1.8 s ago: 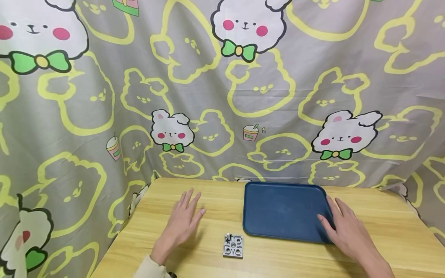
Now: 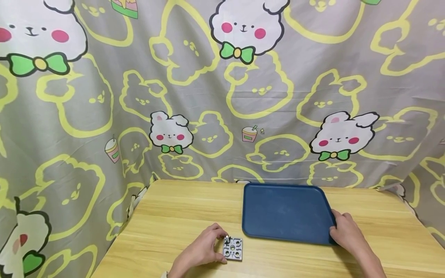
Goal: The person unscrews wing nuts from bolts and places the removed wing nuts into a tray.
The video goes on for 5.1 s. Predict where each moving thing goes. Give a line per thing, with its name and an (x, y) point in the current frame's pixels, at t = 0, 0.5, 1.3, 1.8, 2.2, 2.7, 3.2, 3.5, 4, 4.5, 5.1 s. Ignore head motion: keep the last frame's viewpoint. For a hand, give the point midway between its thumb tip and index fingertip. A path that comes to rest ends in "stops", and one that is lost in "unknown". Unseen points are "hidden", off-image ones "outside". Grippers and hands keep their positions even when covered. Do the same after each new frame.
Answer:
blue plastic tray: (287, 213) (285, 213) (277, 211) (266, 210) (262, 209) (258, 209) stops
square metal plate with bolt: (233, 248) (233, 247) (236, 245) (240, 243) (242, 235) (248, 236) (256, 234) (254, 234) (257, 237) (259, 239) (257, 234)
black wing nut: (228, 240) (229, 239) (239, 235) (245, 237) (247, 232) (253, 231) (260, 229) (260, 229) (262, 233) (264, 234) (262, 231)
left hand: (228, 252) (228, 249) (236, 245) (243, 243) (245, 237) (250, 239) (257, 238) (257, 236) (258, 240) (261, 242) (258, 238)
right hand: (337, 220) (336, 221) (325, 221) (314, 220) (308, 218) (304, 217) (303, 217) (290, 214) (264, 230) (263, 234) (260, 236)

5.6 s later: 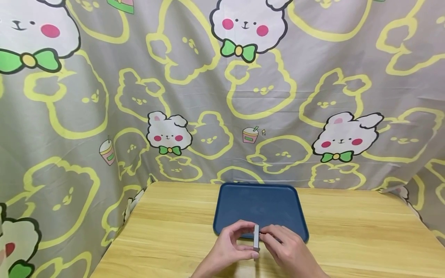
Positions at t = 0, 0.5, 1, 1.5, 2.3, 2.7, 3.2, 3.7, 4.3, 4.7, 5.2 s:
right hand: (260, 244) (260, 239) (265, 233) (265, 235) (262, 241) (262, 243) (261, 241) (264, 231) (264, 235) (263, 236) (264, 243)

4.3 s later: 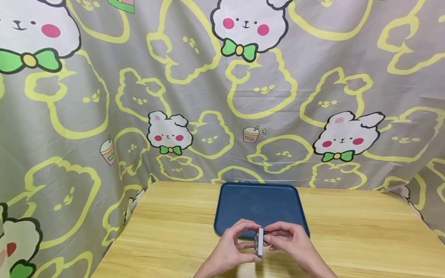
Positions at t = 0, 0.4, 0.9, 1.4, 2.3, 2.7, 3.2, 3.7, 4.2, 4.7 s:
right hand: (265, 235) (264, 236) (265, 243) (266, 246) (267, 234) (267, 237) (264, 241) (267, 245) (268, 230) (268, 235)

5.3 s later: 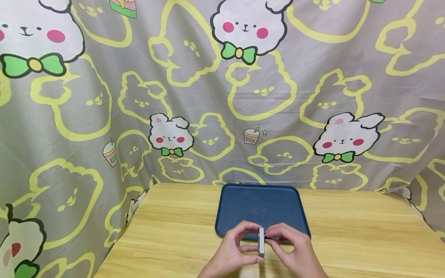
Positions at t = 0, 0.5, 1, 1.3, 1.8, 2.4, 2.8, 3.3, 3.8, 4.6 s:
right hand: (266, 242) (266, 247) (268, 233) (269, 232) (269, 236) (267, 242) (267, 245) (267, 237) (269, 234) (267, 241)

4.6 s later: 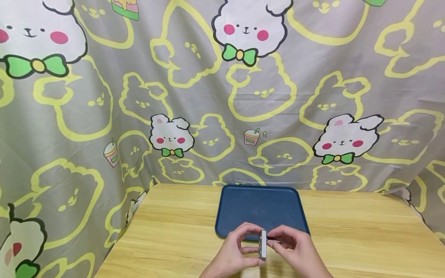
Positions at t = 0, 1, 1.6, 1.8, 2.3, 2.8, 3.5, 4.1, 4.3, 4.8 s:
right hand: (267, 241) (268, 246) (271, 234) (270, 236) (270, 239) (267, 242) (267, 249) (269, 232) (269, 235) (268, 241)

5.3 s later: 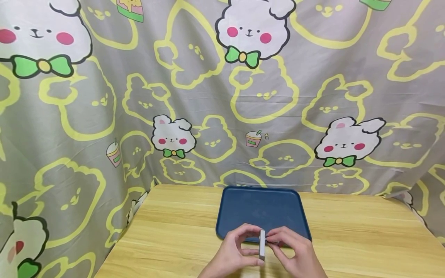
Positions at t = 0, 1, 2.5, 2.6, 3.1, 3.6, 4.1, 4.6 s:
right hand: (268, 247) (271, 233) (269, 249) (269, 248) (273, 234) (271, 242) (269, 245) (269, 250)

